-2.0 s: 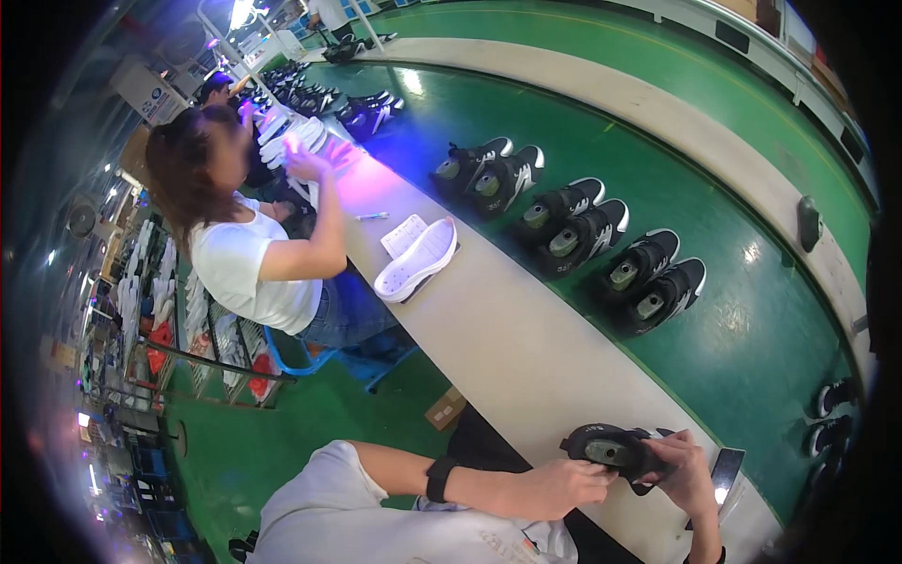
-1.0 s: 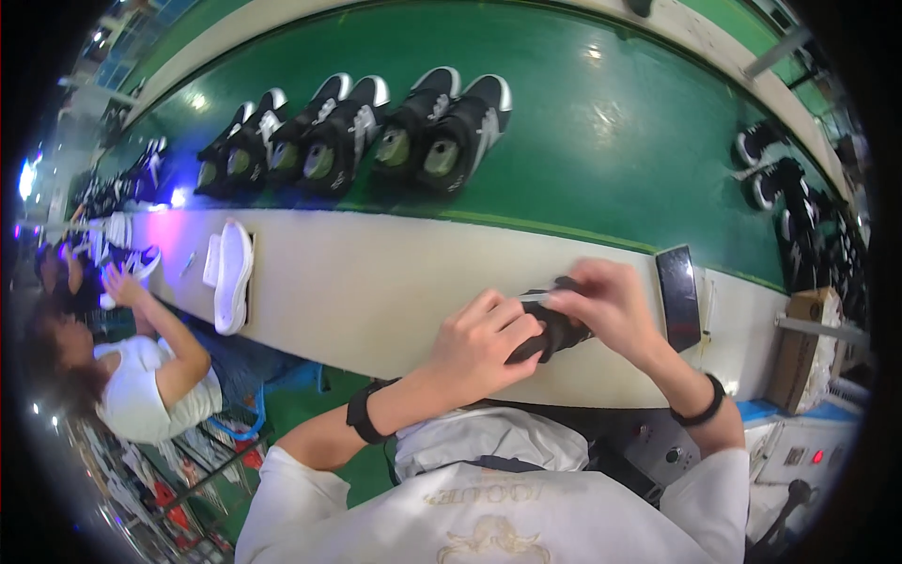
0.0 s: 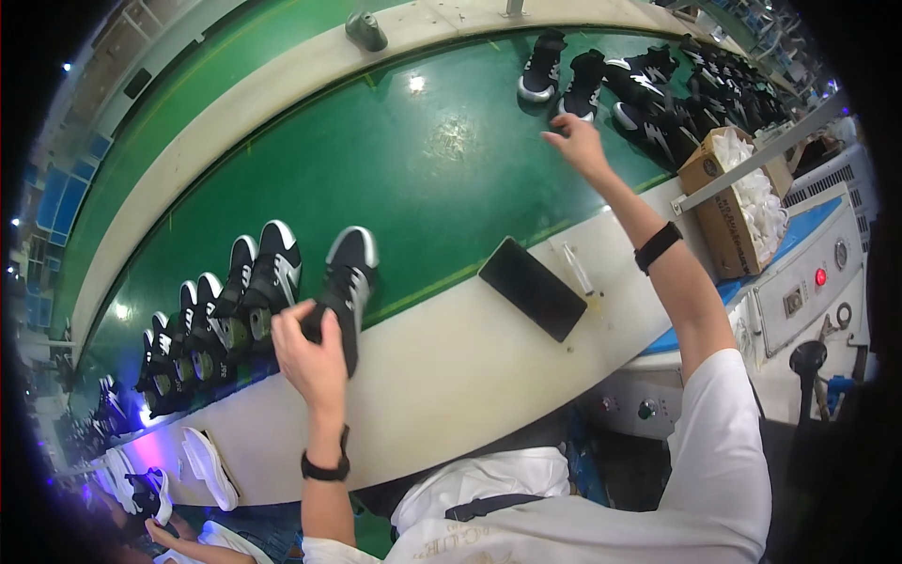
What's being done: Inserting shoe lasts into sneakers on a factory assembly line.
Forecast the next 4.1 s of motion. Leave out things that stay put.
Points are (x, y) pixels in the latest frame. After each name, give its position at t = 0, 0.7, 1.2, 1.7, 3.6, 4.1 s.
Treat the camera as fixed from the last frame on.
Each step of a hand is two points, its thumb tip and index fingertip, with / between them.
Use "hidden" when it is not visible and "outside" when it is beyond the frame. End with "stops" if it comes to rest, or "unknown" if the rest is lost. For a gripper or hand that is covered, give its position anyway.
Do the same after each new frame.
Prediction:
black sneaker with white toe: (342, 293) (293, 267) stops
black sneaker with white toe: (638, 87) (642, 95) (601, 113) (477, 179) (379, 405) (392, 417)
left hand: (327, 318)/(307, 309) (359, 405)/(357, 382) (382, 401)/(376, 368) (419, 389)/(407, 356) (380, 434)/(370, 423) (431, 490)/(427, 469)
right hand: (538, 136)/(553, 125) (675, 132)/(683, 115) unknown

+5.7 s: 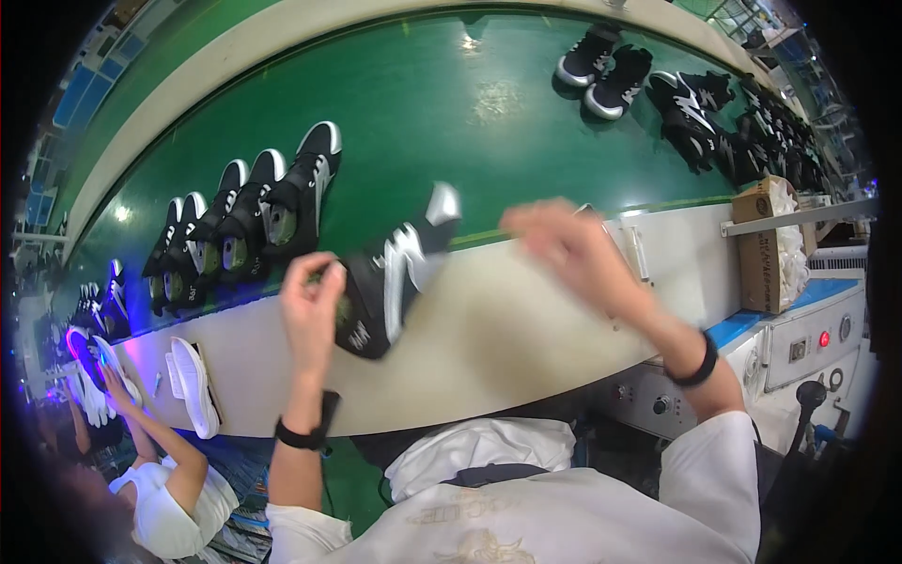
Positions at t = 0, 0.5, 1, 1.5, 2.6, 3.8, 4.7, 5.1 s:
black sneaker with white toe: (395, 275) (278, 212) stops
black sneaker with white toe: (588, 56) (580, 57) (552, 62) (459, 143) (462, 352) (467, 335) (371, 183) (341, 185)
black sneaker with white toe: (619, 80) (619, 80) (619, 80) (619, 80) (619, 80) (619, 80) (619, 80) (573, 74)
left hand: (346, 269)/(338, 259) (361, 319)/(365, 297) (396, 341)/(405, 303) (375, 358)/(365, 321) (468, 422)/(479, 412) (458, 366)/(448, 352) (366, 199)/(347, 183) (335, 331)/(320, 299)
right hand: (518, 252)/(510, 231) (552, 79)/(583, 64) (535, 94)/(569, 70) (497, 194)/(483, 152) (521, 357)/(471, 332) (503, 354)/(494, 345) (569, 88)/(591, 100) (542, 74)/(594, 88)

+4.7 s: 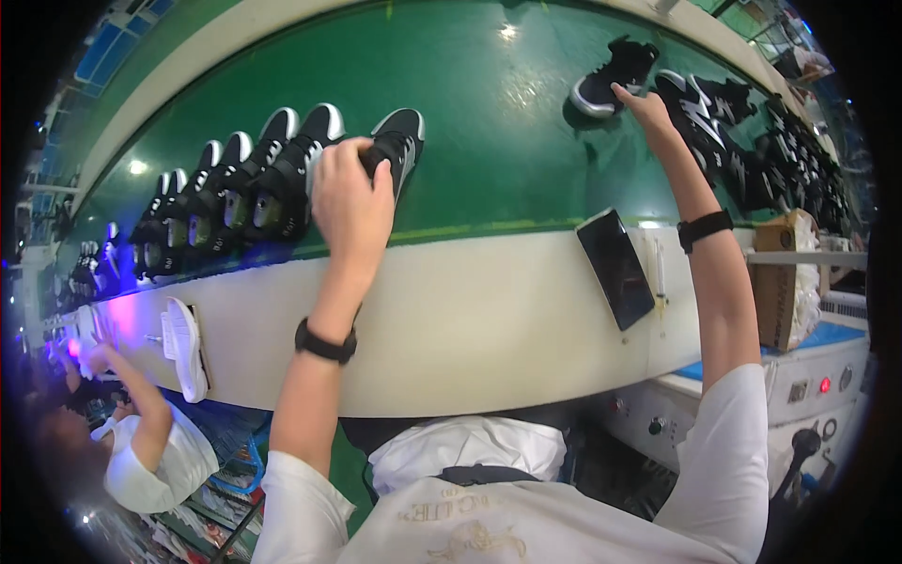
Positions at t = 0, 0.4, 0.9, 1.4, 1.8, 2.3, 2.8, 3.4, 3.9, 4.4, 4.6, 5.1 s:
black sneaker with white toe: (386, 158) (314, 160) stops
black sneaker with white toe: (613, 78) (610, 72) (452, 325) (455, 352) (447, 355) (482, 340) (464, 340) (390, 328) (288, 338) (283, 349) stops
black sneaker with white toe: (688, 110) (688, 110) (688, 110) (688, 110) (688, 110) (688, 110) (688, 110) (688, 110) (668, 113) (506, 273) (433, 352) (424, 362)
left hand: (379, 173)/(361, 155) (332, 309)/(319, 274) (394, 320)/(391, 291) (442, 345)/(451, 323) (446, 412)/(454, 404) (455, 392)/(451, 366) (455, 368)/(456, 349) (357, 375)/(343, 360) (281, 375)/(260, 368) (463, 376)/(422, 318) (459, 371)/(438, 327) (418, 360)/(421, 331)
right hand: (605, 86)/(626, 102) (578, 69)/(630, 90) (519, 342)/(468, 282) (522, 358)/(469, 328) (507, 380)/(469, 329) (474, 377)/(457, 339) (482, 343)/(481, 331) (623, 157)/(630, 143) (674, 122)/(677, 112) (552, 308)/(564, 284) (480, 418)/(496, 371) (459, 395)/(444, 348)

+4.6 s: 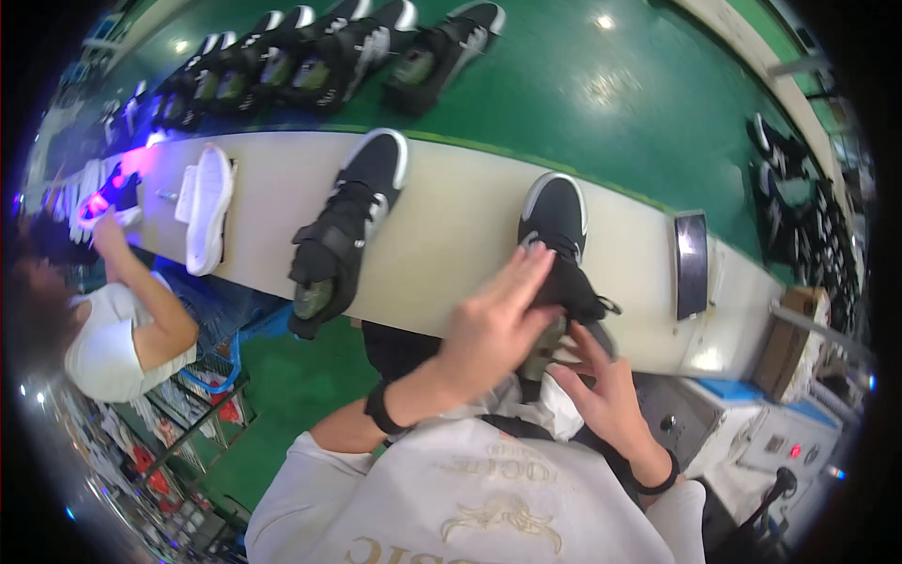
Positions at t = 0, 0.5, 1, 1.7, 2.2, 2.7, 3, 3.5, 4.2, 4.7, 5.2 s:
black sneaker with white toe: (558, 275) (546, 282) (576, 266) (536, 270) (569, 246) (548, 237) (559, 243) (573, 249) (456, 41) stops
black sneaker with white toe: (774, 204) (774, 204) (774, 204) (774, 204) (774, 204) (774, 204) (774, 204) (774, 204) (774, 204) (749, 188) (581, 244)
left hand: (548, 307)/(548, 255) (515, 283)/(520, 255) (539, 323)/(544, 242) (517, 352)/(538, 323) (550, 307)/(549, 265) (541, 250)/(530, 220) (541, 227)/(525, 204) (538, 254)/(528, 229) (440, 286)/(452, 275) (438, 281)/(448, 272) (548, 303)/(538, 242)
right hand: (551, 364)/(571, 320) (546, 332)/(555, 277) (571, 300)/(543, 294) (572, 314)/(541, 252) (566, 297)/(551, 239) (585, 201)/(571, 181) (583, 213)/(572, 217) (578, 322)/(588, 275) (673, 87)/(697, 76) (740, 187)/(750, 194) (583, 298)/(608, 263)

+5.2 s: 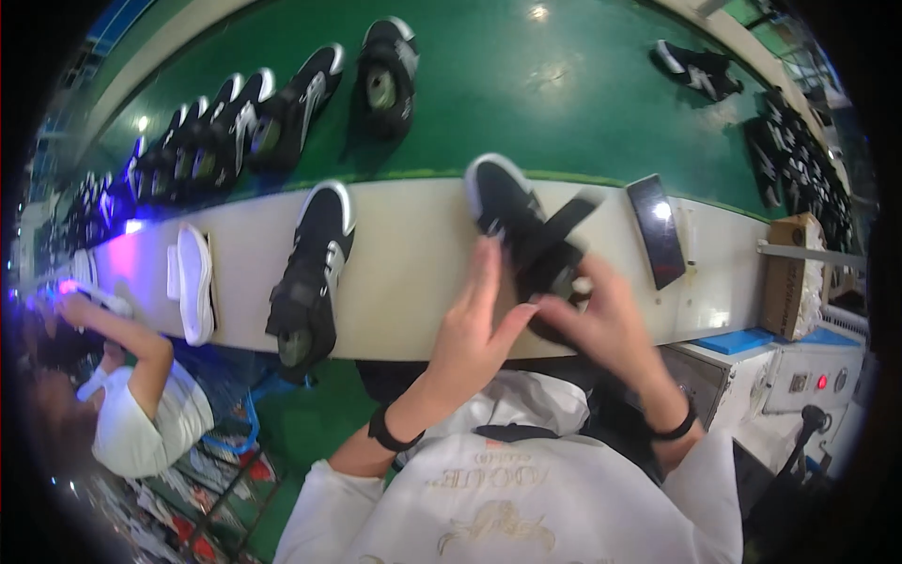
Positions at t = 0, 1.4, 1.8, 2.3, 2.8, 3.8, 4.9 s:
black sneaker with white toe: (528, 243) (501, 284) (495, 294) (521, 273) (504, 263) (543, 278) (492, 75)
left hand: (512, 306)/(487, 251) (470, 277)/(472, 258) (490, 366)/(502, 349) (500, 345)/(502, 332) (496, 284)/(485, 260) (352, 324)/(328, 288) (416, 293)/(400, 250)
right hand: (544, 293)/(564, 253) (495, 330)/(495, 284) (539, 327)/(492, 273) (520, 312)/(488, 271) (518, 201)/(528, 159) (532, 354)/(567, 279) (704, 72)/(713, 63)

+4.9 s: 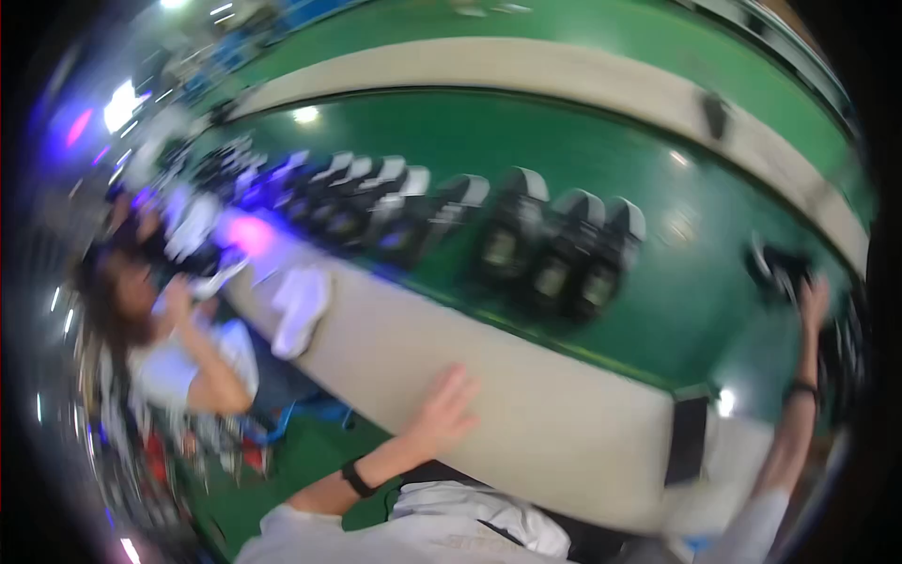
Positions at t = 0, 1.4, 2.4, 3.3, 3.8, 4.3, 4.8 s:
black sneaker with white toe: (779, 271) (597, 418) (497, 449) (523, 430) (548, 453) (451, 404) (433, 385)
left hand: (472, 414)/(475, 378) (571, 463)/(565, 407) (511, 415)/(510, 412) (507, 455)/(514, 436) (502, 459)/(508, 447) (381, 405)/(371, 391) (361, 390)/(341, 377)
right hand: (798, 267)/(808, 257) (621, 448)/(645, 416) (542, 460)/(542, 422) (551, 488)/(533, 463) (504, 408)/(514, 403) (787, 339)/(801, 341) (809, 366)/(826, 375)

